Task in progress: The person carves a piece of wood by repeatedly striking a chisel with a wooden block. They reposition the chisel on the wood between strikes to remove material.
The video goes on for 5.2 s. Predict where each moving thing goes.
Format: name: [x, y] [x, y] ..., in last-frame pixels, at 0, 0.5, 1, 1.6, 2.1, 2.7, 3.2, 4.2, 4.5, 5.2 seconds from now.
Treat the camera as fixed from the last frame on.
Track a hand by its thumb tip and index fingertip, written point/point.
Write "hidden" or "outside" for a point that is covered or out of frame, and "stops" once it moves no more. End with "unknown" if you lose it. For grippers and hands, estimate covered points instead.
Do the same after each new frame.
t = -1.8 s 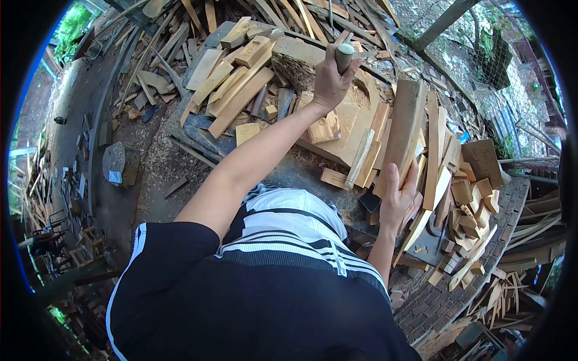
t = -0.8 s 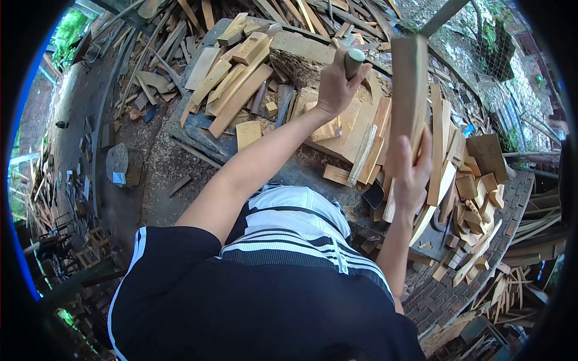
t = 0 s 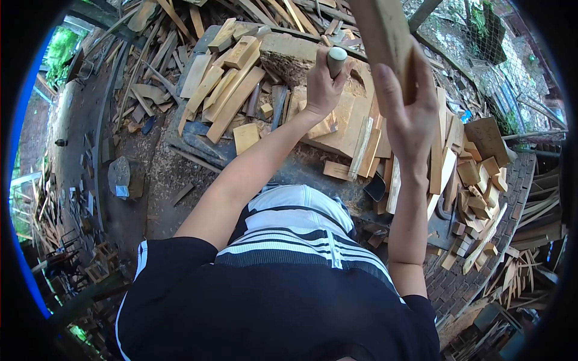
chisel with round wooden handle: [334, 65] [284, 56] [348, 85] [378, 114] [377, 105] [374, 101] [370, 96] [367, 102] [364, 98] [268, 49]
long thick wooden block: [386, 43] [375, 97] [394, 117] [402, 125] [393, 121] [394, 119] [393, 114] [397, 82] [389, 87] [400, 109]
left hand: [348, 68]/[332, 57] [296, 40]/[282, 42] [377, 86]/[361, 85] [390, 117]/[382, 110] [394, 103]/[377, 104] [389, 103]/[375, 97] [388, 93]/[370, 97] [377, 101]/[368, 96] [378, 98]/[368, 94] [283, 38]/[276, 41]
right hand: [382, 69]/[406, 35] [378, 126]/[390, 108] [392, 142]/[399, 128] [400, 141]/[407, 132] [391, 142]/[399, 127] [392, 140]/[402, 127] [392, 137]/[401, 124] [401, 124]/[415, 107] [394, 128]/[410, 111] [395, 140]/[403, 127]

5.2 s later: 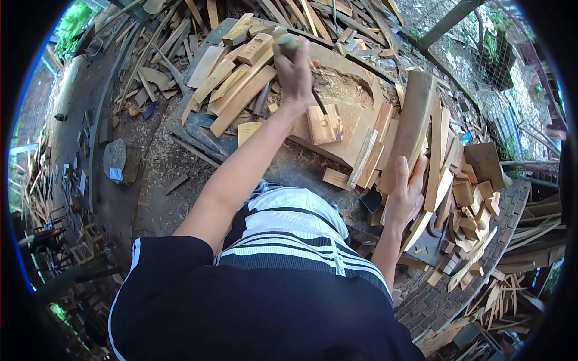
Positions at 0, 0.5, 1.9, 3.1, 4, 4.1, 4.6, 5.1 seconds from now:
chisel with round wooden handle: [290, 51] [275, 64] [330, 111] [311, 58] [337, 62] [338, 63] [343, 77] [342, 79]
long thick wooden block: [411, 128] hidden [337, 76] [400, 137] [394, 135] [393, 133] [356, 55] [358, 57]
left hand: [307, 42]/[299, 44] [293, 48]/[280, 52] [347, 109]/[333, 91] [326, 45]/[321, 53] [358, 55]/[347, 63] [361, 57]/[348, 66] [363, 73]/[352, 71] [362, 76]/[352, 72]

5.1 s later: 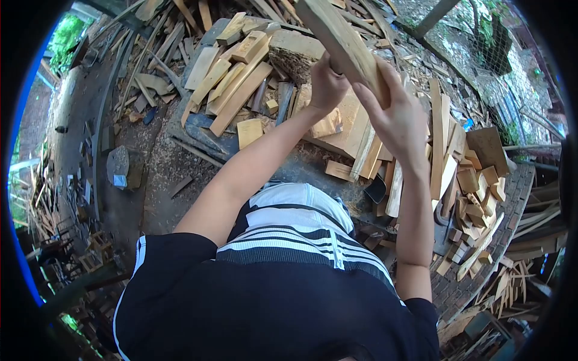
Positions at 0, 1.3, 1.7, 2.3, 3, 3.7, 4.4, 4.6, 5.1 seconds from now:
chisel with round wooden handle: [335, 69] [395, 116] [393, 109] [387, 105] [352, 76] [387, 142] [377, 129] stops
long thick wooden block: [348, 45] [418, 125] [415, 121] [431, 93] [400, 91] [436, 125] [488, 135] [458, 117] [437, 121]
left hand: [356, 64]/[345, 61] [409, 122]/[396, 112] [411, 115]/[394, 105] [394, 109]/[387, 100] [373, 76]/[361, 77] [406, 151]/[392, 137] [396, 134]/[380, 126] stops
right hand: [357, 88]/[376, 62] [412, 146]/[414, 141] [411, 142]/[414, 134] [425, 135]/[437, 118] [391, 135]/[413, 114] [423, 150]/[431, 141] [454, 174]/[477, 156] [428, 170]/[456, 150] [415, 161]/[429, 145]

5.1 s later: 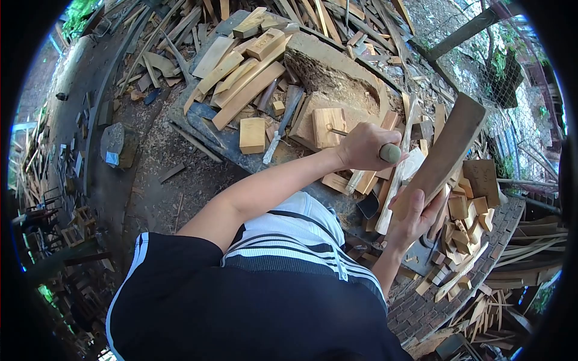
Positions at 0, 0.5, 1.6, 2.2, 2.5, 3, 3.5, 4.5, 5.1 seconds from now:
chisel with round wooden handle: [385, 152] [387, 151] [383, 151] [385, 160] [382, 153] [354, 91] [385, 146] [380, 143] [381, 138]
long thick wooden block: [444, 153] [481, 180] [486, 169] [444, 154] [413, 146] [432, 155] [438, 168] [413, 138] [425, 153]
left hand: [403, 157]/[388, 149] [406, 158]/[391, 148] [402, 156]/[387, 148] [397, 168]/[389, 157] [397, 158]/[387, 148] [377, 83]/[366, 96] [400, 149]/[388, 144] [394, 144]/[384, 139] [394, 141]/[384, 138]
right hand: [418, 189]/[431, 175] [447, 210]/[462, 193] [451, 204]/[468, 183] [416, 195]/[443, 176] [395, 183]/[414, 168] [413, 186]/[421, 175] [422, 191]/[425, 183] [428, 195]/[437, 183] [401, 193]/[421, 177]

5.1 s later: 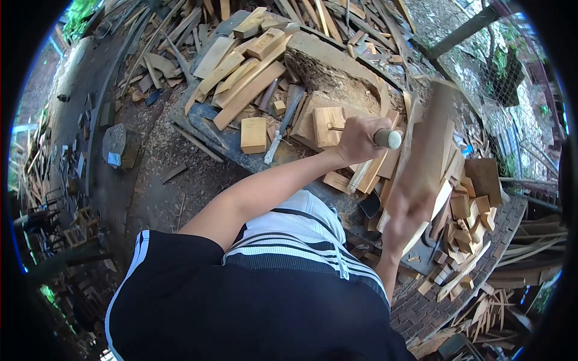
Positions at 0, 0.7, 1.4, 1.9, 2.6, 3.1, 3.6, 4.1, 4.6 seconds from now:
chisel with round wooden handle: [382, 137] [374, 78] [372, 82] [373, 87] [376, 92] [388, 125] [384, 117] [296, 51] [332, 62]
long thick wooden block: [426, 152] [441, 173] [437, 168] [431, 161] [429, 154] [417, 111] [421, 109] [411, 145] [407, 154]
left hand: [395, 140]/[385, 137] [404, 93]/[390, 98] [397, 92]/[385, 94] [396, 99]/[387, 98] [400, 103]/[387, 103] [398, 131]/[390, 123] [395, 126]/[389, 116] [320, 40]/[315, 59] [351, 55]/[346, 60]
right hand: [402, 192]/[422, 176] [424, 197]/[427, 187] [416, 191]/[419, 185] [414, 188]/[416, 179] [414, 179]/[419, 170] [417, 153]/[431, 138] [409, 155]/[429, 137] [403, 176]/[414, 162] [398, 181]/[405, 171]

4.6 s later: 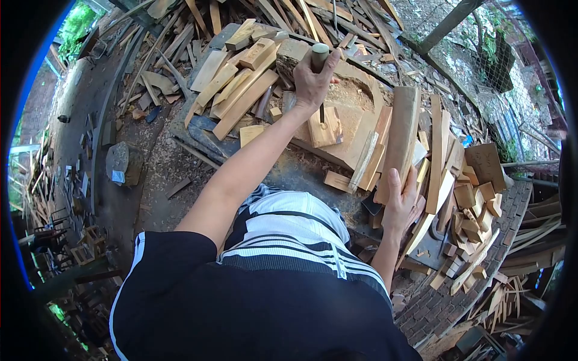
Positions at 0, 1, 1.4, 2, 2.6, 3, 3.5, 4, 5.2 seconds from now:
chisel with round wooden handle: [318, 62] [330, 69] [340, 82] [278, 70] [392, 165] [387, 155] [386, 150] [385, 146] [378, 125]
long thick wooden block: [400, 143] [397, 120] [365, 58] [387, 118] [415, 148] [408, 141] [409, 141] [405, 140] [432, 113]
left hand: [334, 53]/[331, 59] [353, 62]/[335, 67] [363, 80]/[345, 78] [287, 49]/[289, 61] [395, 170]/[392, 158] [389, 160]/[387, 150] [392, 156]/[388, 147] [392, 151]/[385, 141] [390, 130]/[382, 121]
right hand: [394, 169]/[401, 160] [398, 149]/[402, 137] [374, 97]/[393, 70] [389, 146]/[396, 130] [410, 170]/[411, 162] [401, 167]/[405, 161] [402, 166]/[404, 161] [399, 165]/[408, 156] [413, 159]/[435, 139]

